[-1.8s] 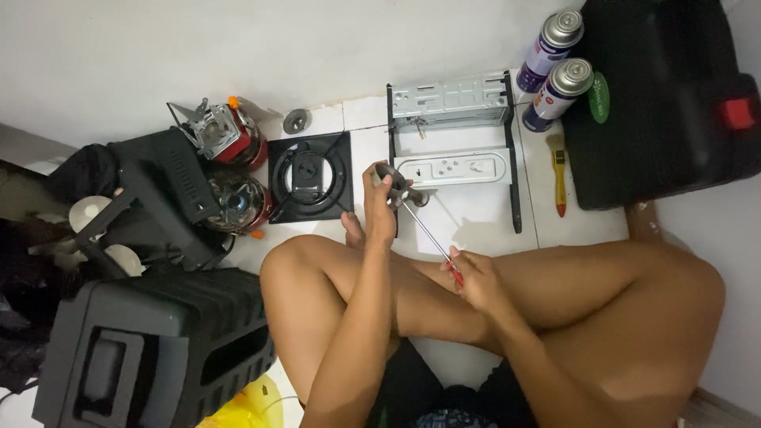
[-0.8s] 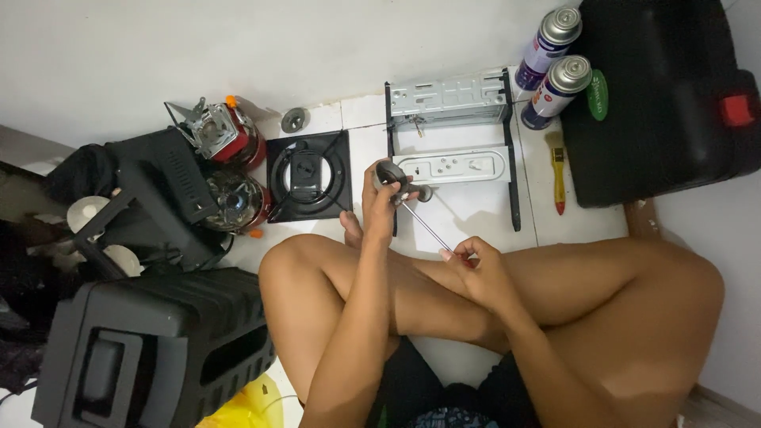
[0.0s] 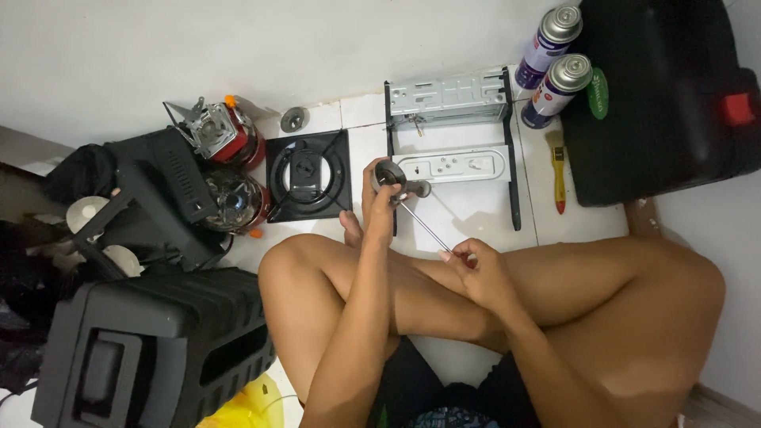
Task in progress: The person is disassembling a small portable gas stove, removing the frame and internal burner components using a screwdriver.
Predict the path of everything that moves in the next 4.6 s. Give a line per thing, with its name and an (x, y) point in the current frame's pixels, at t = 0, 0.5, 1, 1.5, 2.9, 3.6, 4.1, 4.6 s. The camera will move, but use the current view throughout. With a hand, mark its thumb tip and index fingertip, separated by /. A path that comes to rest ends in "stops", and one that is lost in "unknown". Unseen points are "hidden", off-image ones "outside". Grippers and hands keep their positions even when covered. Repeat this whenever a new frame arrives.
left hand: (399, 182)/(387, 158) (397, 179)/(386, 160) (396, 180)/(385, 159) (395, 180)/(385, 159) (388, 176)/(380, 161) (385, 175)/(377, 161) stops
right hand: (444, 257)/(451, 258) (444, 256)/(454, 257) (453, 245)/(453, 254) (445, 258)/(450, 258) (442, 260)/(443, 256) (439, 259)/(440, 259) stops

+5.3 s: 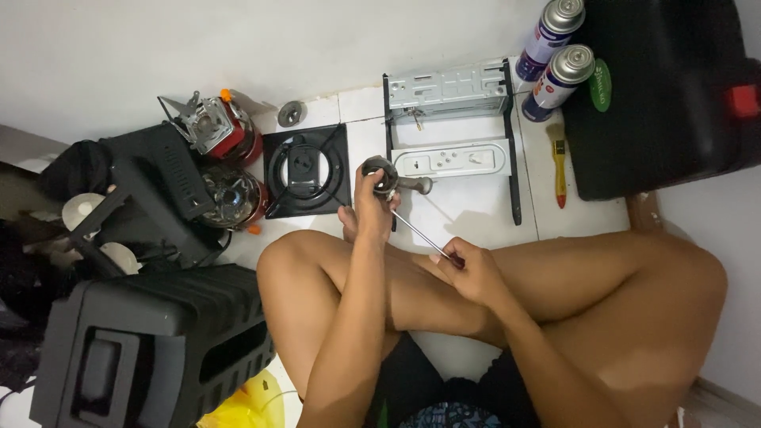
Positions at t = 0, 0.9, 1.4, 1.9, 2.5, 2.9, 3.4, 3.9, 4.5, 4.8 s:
red-handled screwdriver: (428, 240) (427, 240) (427, 242) (425, 243) (437, 242) (460, 210) (469, 209) (473, 210) (488, 212) (493, 212)
metal burner head with tube: (386, 177) (398, 183) (395, 186) (390, 185) (386, 185) (412, 198) (422, 201) (426, 196) (466, 172) (466, 174)
left hand: (382, 167)/(377, 157) (389, 169)/(391, 165) (380, 165)/(384, 175) (373, 162)/(376, 176) (370, 164)/(373, 176) (396, 175)/(419, 172) (400, 172)/(433, 175) (398, 167)/(431, 188) (408, 179)/(418, 196) (428, 202)/(429, 213)
right hand: (437, 261)/(443, 263) (437, 261)/(441, 262) (433, 263)/(440, 264) (432, 264)/(437, 265) (442, 256)/(445, 256) (448, 236)/(455, 229) (451, 229)/(450, 229) (457, 228)/(453, 228) (477, 216)/(467, 221) (480, 219)/(469, 222)

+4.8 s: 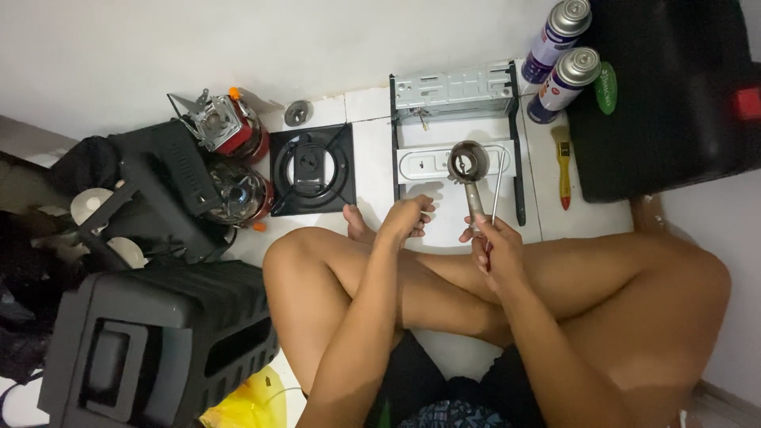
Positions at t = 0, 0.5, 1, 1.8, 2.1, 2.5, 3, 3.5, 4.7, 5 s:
small white igniter pin: (426, 214) hidden hidden (421, 224) (431, 222) (425, 210) (420, 223) hidden (437, 242) (433, 233)
left hand: (430, 200)/(432, 210) (433, 216)/(429, 225) (439, 234)/(427, 239) (429, 210)/(439, 210) (426, 224)/(440, 206) (427, 224)/(435, 197) (428, 213)/(435, 206) (437, 240)/(435, 250) (438, 249)/(443, 236) (435, 230)/(438, 225)

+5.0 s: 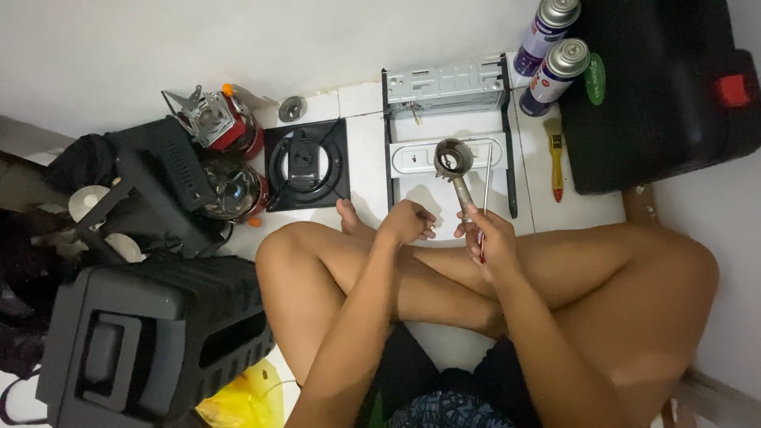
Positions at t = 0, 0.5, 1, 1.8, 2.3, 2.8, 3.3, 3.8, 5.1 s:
red-handled screwdriver: (485, 204) (486, 203) (477, 198) (474, 206) (473, 205) (461, 203) (453, 204) (433, 211) (417, 217)
metal burner head with tube: (455, 168) (455, 170) (446, 175) (444, 182) (442, 182) (429, 177) (416, 182) (401, 177) (392, 178)
small white igniter pin: (428, 228) (367, 180) (315, 140) (320, 149) (318, 148) hidden hidden hidden hidden
left hand: (430, 225)/(433, 221) (322, 134)/(323, 131) (304, 136)/(306, 132) (310, 143)/(314, 142) (308, 139)/(312, 136) (338, 112)/(339, 110) (383, 166)/(399, 187) (372, 171)/(399, 168) (363, 161)/(393, 176)
right hand: (473, 206)/(462, 215) (473, 208)/(461, 217) (465, 210)/(454, 218) (462, 218)/(451, 224) (460, 218)/(450, 223) (447, 216)/(440, 222) (436, 226)/(436, 230) (421, 237)/(424, 223) (441, 245)/(430, 227)

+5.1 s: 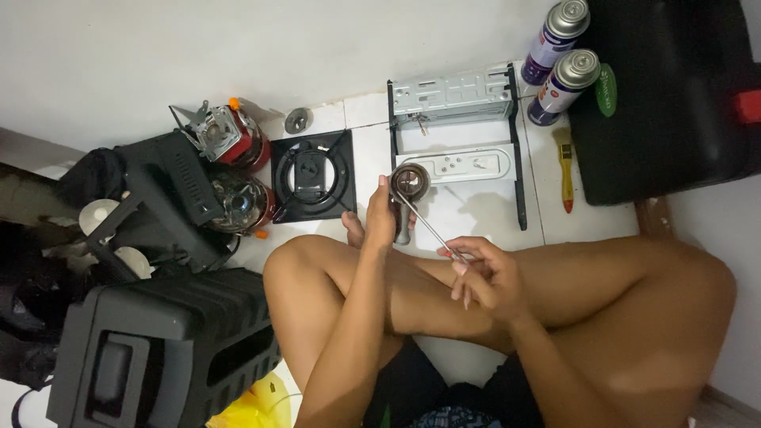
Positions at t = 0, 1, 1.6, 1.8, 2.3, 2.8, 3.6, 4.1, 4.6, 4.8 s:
red-handled screwdriver: (435, 234) (443, 240) (449, 239) (453, 243) (505, 225) (528, 220) (513, 225) (505, 230) (497, 231) (474, 237)
metal burner head with tube: (408, 191) (428, 200) (443, 202) (450, 207) (453, 220) (453, 238) (453, 256) (442, 250) (445, 259) (444, 262)
left hand: (379, 175)/(409, 189) (405, 184)/(428, 200) (427, 188)/(440, 197) (438, 192)/(444, 198) (441, 202)/(446, 208) (445, 213)/(451, 234) (452, 233)/(449, 242) (440, 225)/(439, 240) (444, 239)/(442, 247) (447, 247)/(445, 251)
right hand: (461, 263)/(449, 244) (454, 264)/(443, 254) (445, 268)/(439, 259) (442, 270)/(433, 267) (568, 223)/(505, 221) (569, 215)/(537, 204) (523, 211)/(572, 193) (524, 220)/(561, 207) (504, 218)/(540, 202) (474, 223)/(501, 207)

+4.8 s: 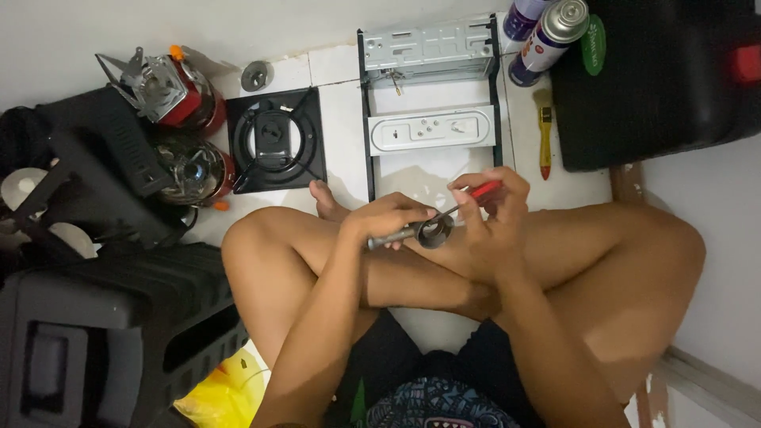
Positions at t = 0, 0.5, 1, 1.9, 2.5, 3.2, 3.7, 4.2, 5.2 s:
red-handled screwdriver: (459, 206) (417, 228) (425, 201) (495, 190) (434, 228) (482, 183) (444, 205) (491, 174) (501, 181)
metal burner head with tube: (424, 231) (427, 201) (394, 153) (423, 184) (431, 184) (410, 167) (435, 187) (417, 167) (433, 201)
left hand: (428, 215)/(426, 219) (422, 183)/(423, 189) (370, 137)/(390, 153) (406, 161)/(417, 174) (430, 169)/(429, 172) (386, 147)/(408, 168) (424, 180)/(428, 188) (395, 147)/(410, 169) (431, 182)/(428, 188)
right hand: (459, 191)/(489, 173) (410, 249)/(391, 240) (417, 243)/(411, 239) (529, 207)/(526, 198) (428, 227)/(434, 224) (505, 208)/(501, 201) (443, 210)/(442, 204) (520, 181)/(515, 184) (524, 167)/(518, 169)

